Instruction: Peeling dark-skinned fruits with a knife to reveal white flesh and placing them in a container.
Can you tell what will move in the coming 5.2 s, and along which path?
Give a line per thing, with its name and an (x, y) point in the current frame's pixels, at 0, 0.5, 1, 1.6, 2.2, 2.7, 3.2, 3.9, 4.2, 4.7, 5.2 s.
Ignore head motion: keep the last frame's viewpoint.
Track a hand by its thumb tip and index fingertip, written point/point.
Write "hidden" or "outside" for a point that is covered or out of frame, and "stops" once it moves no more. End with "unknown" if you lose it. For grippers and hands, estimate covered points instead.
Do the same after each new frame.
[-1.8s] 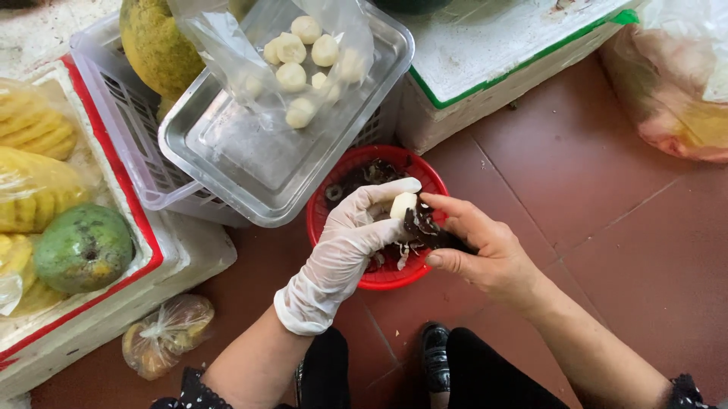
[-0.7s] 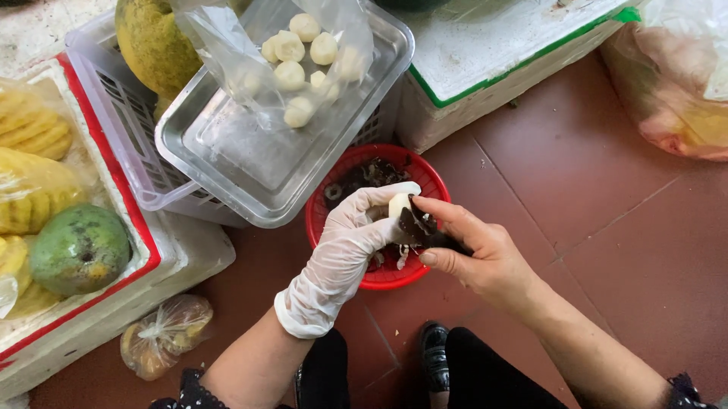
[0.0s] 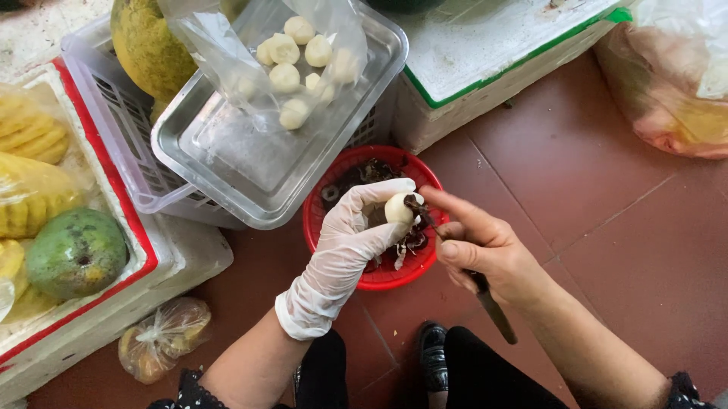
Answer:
dark-bladed knife with wooden handle: (473, 276) (458, 263) (455, 267) (471, 279) (457, 270) (470, 274) (470, 269) (460, 268) (481, 279) (455, 250) (462, 270)
left hand: (406, 226)/(415, 200) (428, 230)/(407, 192) (420, 228)/(398, 193) (416, 229)/(398, 191) (417, 228)/(397, 194) (415, 222)/(391, 168) (424, 226)/(405, 172) (415, 224)/(400, 179) (419, 217)/(401, 174) (423, 225)/(407, 181) (421, 235)/(406, 180)
right hand: (442, 248)/(425, 192) (425, 258)/(420, 200) (420, 251)/(414, 201) (436, 250)/(418, 200) (427, 253)/(417, 203) (442, 238)/(418, 201) (438, 254)/(432, 189) (426, 257)/(411, 210) (447, 243)/(429, 197) (424, 255)/(421, 200) (432, 252)/(422, 207)

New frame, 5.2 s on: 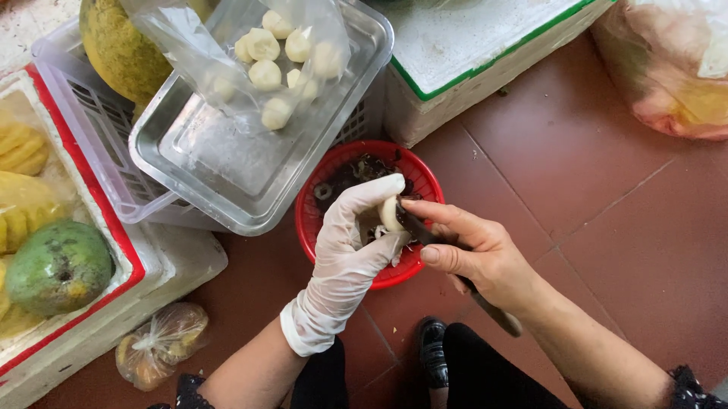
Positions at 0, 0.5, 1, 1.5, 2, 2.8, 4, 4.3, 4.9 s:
dark-bladed knife with wooden handle: (455, 269) (445, 247) (447, 249) (456, 263) (460, 267) (471, 280) stops
left hand: (412, 235)/(393, 178) (417, 224)/(398, 186) (396, 218)/(393, 183) (397, 217)/(384, 186) (403, 229)/(387, 193) (411, 240)/(391, 196) (397, 226)/(400, 200) (412, 234)/(391, 191) (403, 234)/(394, 190)
right hand: (423, 252)/(412, 206) (415, 257)/(407, 203) (423, 253)/(415, 198) (421, 258)/(413, 200) (425, 259)/(415, 199) (440, 245)/(414, 199) (428, 253)/(411, 200) (437, 245)/(409, 200) (433, 257)/(413, 203)

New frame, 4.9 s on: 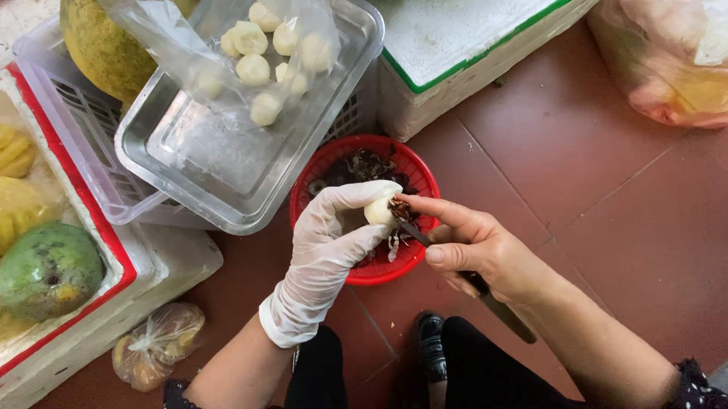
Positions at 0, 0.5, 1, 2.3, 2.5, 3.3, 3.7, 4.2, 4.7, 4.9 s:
dark-bladed knife with wooden handle: (466, 276) (461, 276) (461, 282) (469, 278) (467, 276) (454, 263) (459, 267) (460, 257) (476, 269) (457, 253)
left hand: (399, 234)/(389, 188) (402, 221)/(386, 197) (399, 212)/(383, 190) (390, 239)/(383, 196) (385, 227)/(374, 190) (377, 214)/(385, 184) (396, 218)/(388, 175) (412, 230)/(388, 181) (377, 213)/(388, 181) (370, 212)/(381, 187)
right hand: (430, 256)/(409, 200) (425, 252)/(405, 198) (425, 246)/(403, 194) (434, 247)/(409, 212) (444, 240)/(416, 212) (422, 262)/(408, 200) (422, 257)/(404, 198) (417, 245)/(402, 200) (432, 242)/(421, 193) (429, 260)/(415, 201)

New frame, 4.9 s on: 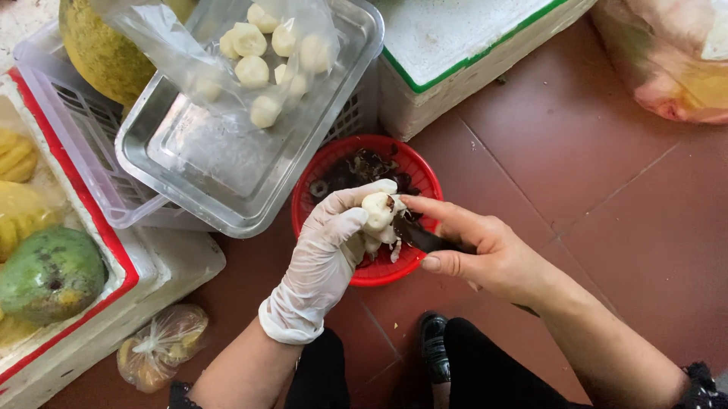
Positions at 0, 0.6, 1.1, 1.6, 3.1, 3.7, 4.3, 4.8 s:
dark-bladed knife with wooden handle: (455, 254) (454, 253) (468, 273) (461, 266) (459, 268) (480, 265) (473, 274) (463, 288)
left hand: (367, 214)/(379, 188) (379, 218)/(392, 198) (389, 218)/(411, 213) (381, 219)/(405, 216) (383, 222)/(396, 200) (359, 207)/(382, 168) (374, 239)/(342, 141) (248, 35)/(253, 48)
right hand: (426, 261)/(413, 201) (421, 262)/(406, 213) (428, 254)/(411, 215) (429, 257)/(412, 213) (419, 255)/(407, 206) (446, 241)/(424, 181) (426, 240)/(407, 207) (411, 249)/(407, 215)

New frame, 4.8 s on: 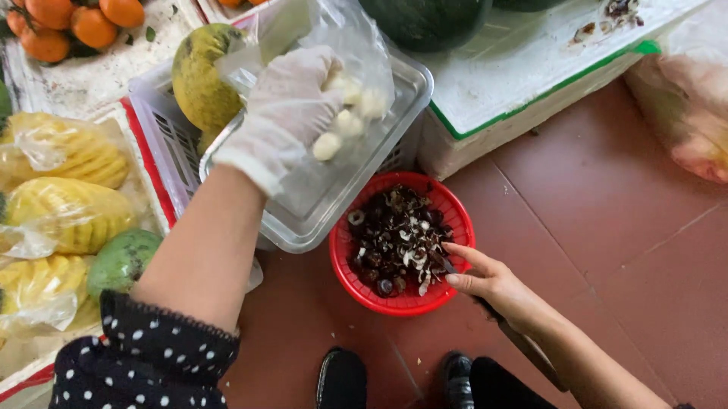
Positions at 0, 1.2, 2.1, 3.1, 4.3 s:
dark-bladed knife with wooden handle: (496, 318) (498, 306) (508, 306) (499, 337) (485, 333)
left hand: (332, 84)/(335, 94) (381, 283)/(385, 283) (386, 275)/(391, 271) (413, 278)/(402, 243) (398, 288)/(423, 231)
right hand: (448, 276)/(444, 244) (470, 259)/(457, 247) (484, 255)/(468, 240) (450, 290)/(429, 254) (459, 335)/(449, 259)

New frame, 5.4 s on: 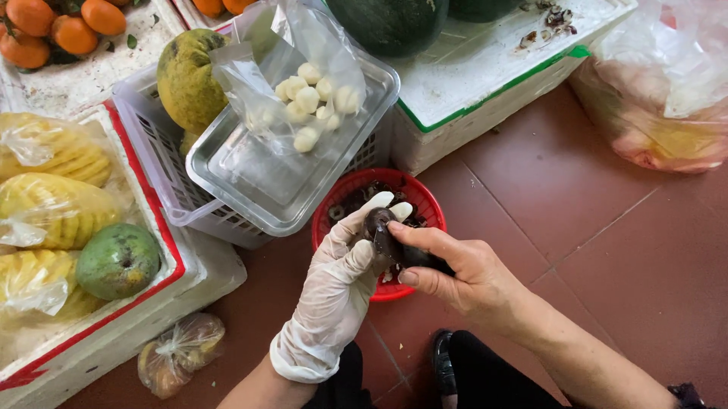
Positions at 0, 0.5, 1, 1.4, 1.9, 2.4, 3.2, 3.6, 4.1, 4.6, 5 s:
dark-bladed knife with wooden handle: (441, 265) (468, 295) (458, 273) (450, 268) (450, 263) (450, 266) (451, 271) (452, 268) (451, 269) (453, 264) (476, 286)
dark-skinned water chestnut: (381, 225) (387, 230) (382, 225) (385, 224) (386, 224) (387, 232) (385, 242) (389, 229) (389, 237) (393, 234) (400, 237)
left hand: (369, 245)/(382, 198) (377, 253)/(387, 196) (362, 236)/(382, 192) (375, 242)/(381, 195) (378, 246)/(380, 195) (372, 242)/(392, 208) (380, 232)/(411, 234) (375, 234)/(396, 204) (370, 229)/(406, 221) (378, 237)/(398, 214) (381, 243)/(405, 206)
right hand: (407, 280)/(394, 229) (430, 266)/(406, 232) (429, 278)/(410, 228) (424, 281)/(411, 221) (422, 277)/(408, 224) (423, 282)/(409, 228) (426, 290)/(407, 242) (426, 286)/(409, 232) (425, 286)/(407, 239) (424, 282)/(409, 236) (446, 270)/(421, 223)

